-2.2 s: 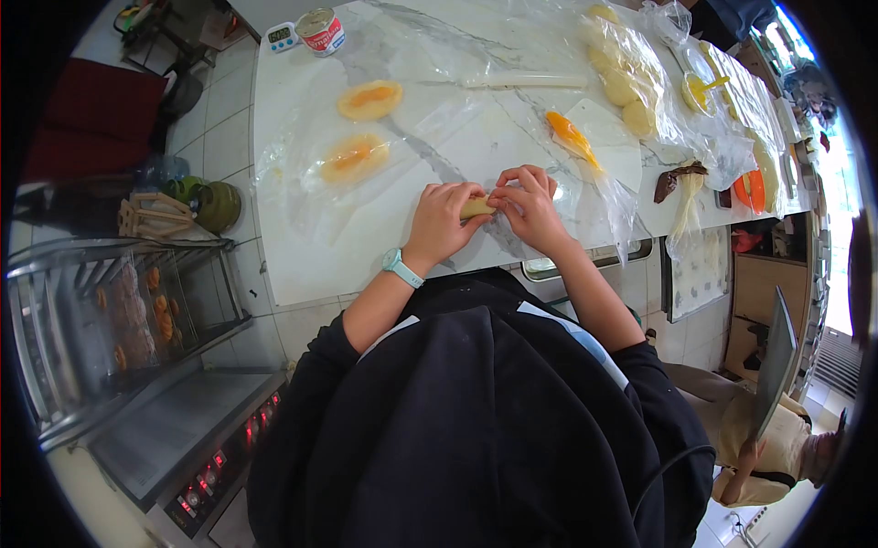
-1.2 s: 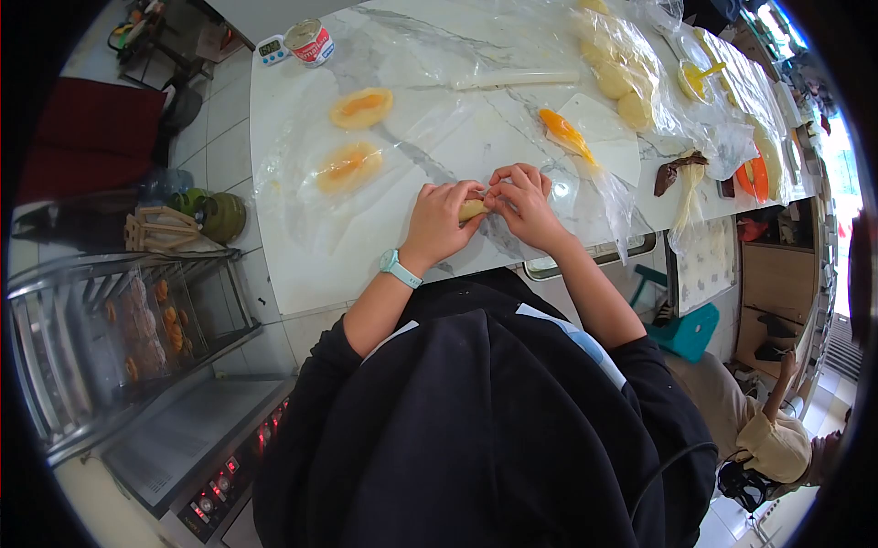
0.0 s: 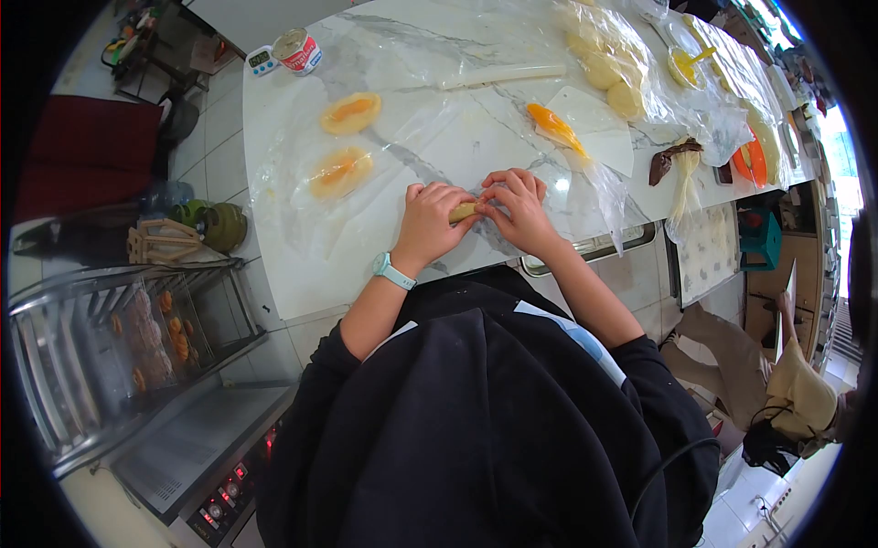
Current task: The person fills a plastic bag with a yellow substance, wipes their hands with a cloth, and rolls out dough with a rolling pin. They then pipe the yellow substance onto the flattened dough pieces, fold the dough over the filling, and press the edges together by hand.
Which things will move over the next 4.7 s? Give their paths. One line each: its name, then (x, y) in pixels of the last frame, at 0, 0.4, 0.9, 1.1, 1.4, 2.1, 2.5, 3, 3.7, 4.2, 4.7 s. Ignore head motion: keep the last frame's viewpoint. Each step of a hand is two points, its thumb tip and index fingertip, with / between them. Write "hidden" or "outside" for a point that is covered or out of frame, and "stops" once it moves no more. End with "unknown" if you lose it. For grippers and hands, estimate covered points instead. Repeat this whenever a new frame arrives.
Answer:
left hand: (477, 216)/(471, 201) (475, 216)/(470, 194) (475, 216)/(474, 199) (478, 218)/(473, 202) (478, 215)/(474, 201) (474, 221)/(474, 195) (451, 222)/(429, 177) (443, 218)/(435, 201) (446, 200)/(445, 192) (466, 213)/(459, 191) (475, 222)/(464, 199)
right hand: (487, 204)/(488, 198) (481, 191)/(483, 179) (500, 202)/(485, 197) (492, 205)/(490, 197) (488, 204)/(488, 197) (475, 189)/(462, 175) (537, 209)/(538, 191) (479, 194)/(474, 186) (457, 198)/(458, 197) (468, 203)/(468, 198) (480, 204)/(480, 199)

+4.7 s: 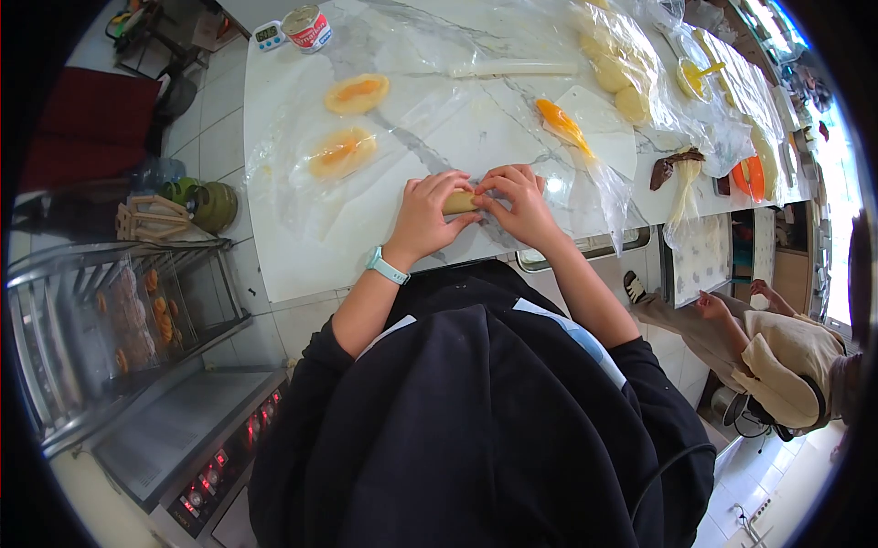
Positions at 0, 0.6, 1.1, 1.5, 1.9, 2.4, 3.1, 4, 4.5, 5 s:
left hand: (478, 212)/(470, 188) (476, 213)/(472, 192) (445, 192)/(442, 187) (425, 193)/(415, 168) (378, 217)/(370, 205) (402, 187)/(446, 145) (439, 300)/(480, 282) (655, 357)/(652, 376) (688, 265)/(686, 260) (731, 200)/(730, 185)
right hand: (484, 194)/(484, 190) (489, 185)/(492, 183) (473, 187)/(470, 181) (525, 193)/(540, 174) (537, 163)/(545, 133) (492, 272)/(478, 235) (463, 369)/(464, 352) (619, 397)/(642, 382) (748, 315)/(747, 313) (751, 236)/(748, 239)

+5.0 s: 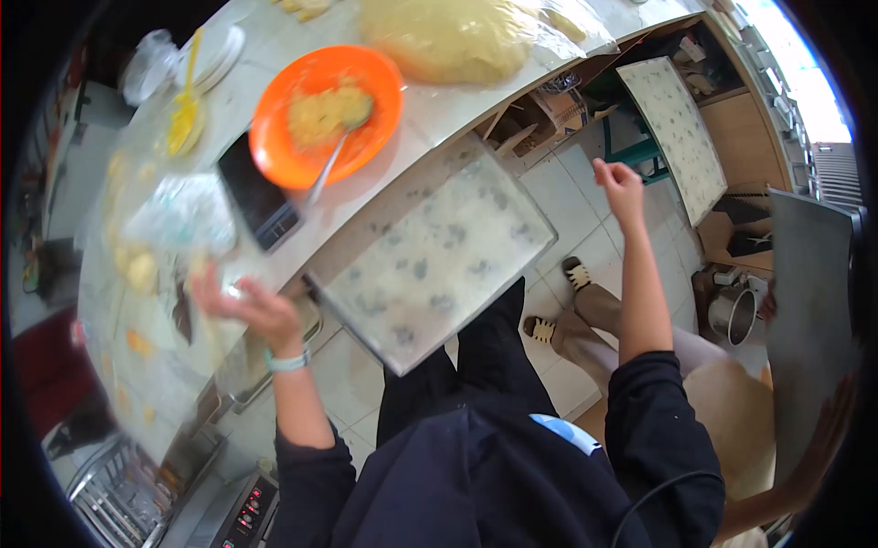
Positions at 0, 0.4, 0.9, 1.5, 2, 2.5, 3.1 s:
left hand: (245, 274)/(215, 261) (187, 302)/(173, 322) (210, 287)/(187, 302) (200, 278)/(194, 285) (200, 282)/(195, 288) (201, 279)/(197, 284) (207, 279)/(200, 286)
right hand: (597, 162)/(599, 170) (525, 136)/(520, 132) (467, 146)/(464, 145) (465, 147)/(464, 144) (463, 148)/(462, 144) (462, 148)/(462, 142) (481, 143)/(481, 135)

